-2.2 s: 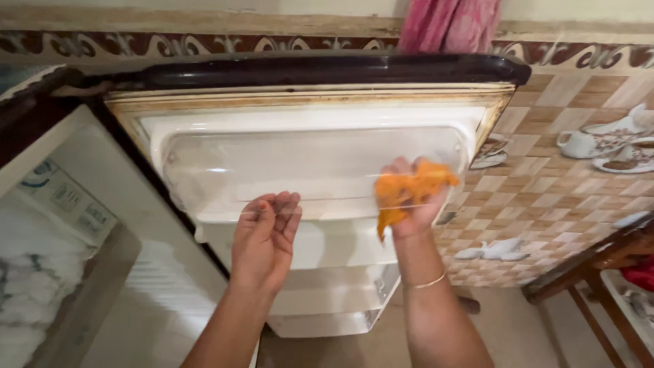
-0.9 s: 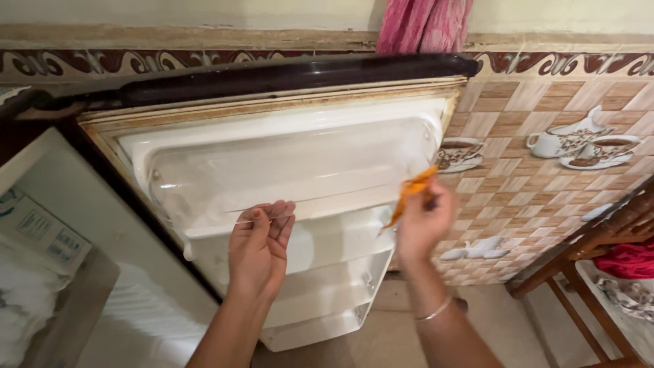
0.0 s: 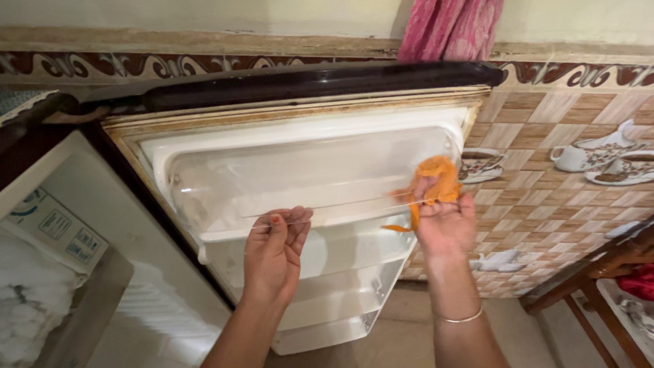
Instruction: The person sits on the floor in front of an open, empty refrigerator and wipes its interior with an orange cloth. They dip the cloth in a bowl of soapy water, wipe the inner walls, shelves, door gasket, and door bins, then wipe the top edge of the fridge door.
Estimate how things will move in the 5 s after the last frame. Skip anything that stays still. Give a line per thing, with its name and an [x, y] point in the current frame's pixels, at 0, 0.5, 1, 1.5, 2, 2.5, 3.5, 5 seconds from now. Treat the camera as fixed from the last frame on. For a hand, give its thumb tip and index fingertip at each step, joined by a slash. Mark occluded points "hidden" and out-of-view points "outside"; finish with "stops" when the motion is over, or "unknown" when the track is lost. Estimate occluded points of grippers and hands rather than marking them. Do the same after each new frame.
orange cloth: [436, 182] [350, 201] [435, 177] [425, 184] [433, 176] [433, 187] [360, 200] [256, 202]
left hand: [277, 216]/[287, 217] [278, 215]/[287, 215] [277, 214]/[285, 214] [277, 214]/[285, 213] [277, 211]/[286, 211] [276, 212]/[282, 212] [277, 213]/[280, 213] [188, 216]/[189, 227]
right hand: [460, 192]/[443, 167] [377, 205]/[355, 188] [461, 180]/[445, 164] [450, 189]/[425, 174] [459, 190]/[443, 169] [457, 196]/[433, 175] [378, 197]/[358, 187] [254, 214]/[253, 187]

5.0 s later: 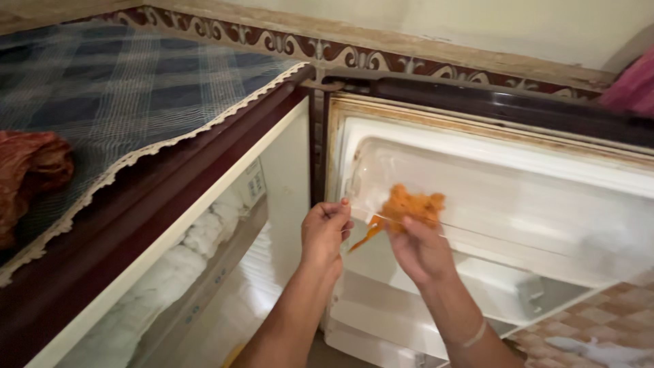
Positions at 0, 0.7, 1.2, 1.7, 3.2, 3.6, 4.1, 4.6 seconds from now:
orange cloth: [411, 209] [579, 253] [408, 88] outside [486, 108] outside [643, 122] outside
clear plastic door bin cover: [490, 210] [503, 215] [488, 210] stops
left hand: [347, 201]/[343, 210] [358, 206]/[351, 216] [328, 210]/[324, 219] [421, 177]/[406, 152] [394, 165]/[370, 120] [521, 152]/[515, 109] [527, 167]/[524, 114] [515, 168]/[512, 116]
right hand: [407, 220]/[411, 194] [650, 256]/[614, 223] [394, 114]/[392, 104] outside [487, 131]/[491, 118] outside [615, 145]/[625, 135] outside

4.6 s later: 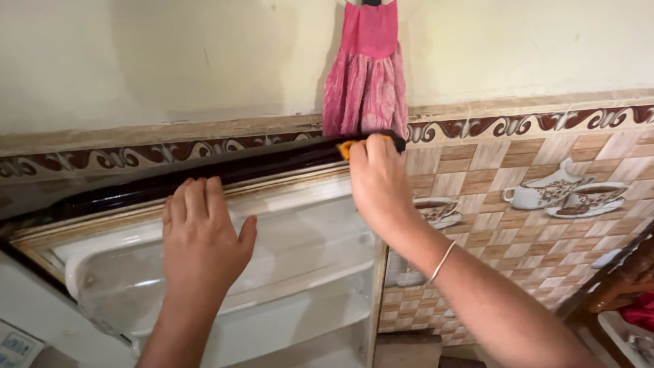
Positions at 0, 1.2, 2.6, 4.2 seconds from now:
orange cloth: [346, 149] [222, 161] outside outside
right hand: [356, 161]/[358, 158] [215, 188]/[202, 182] outside outside

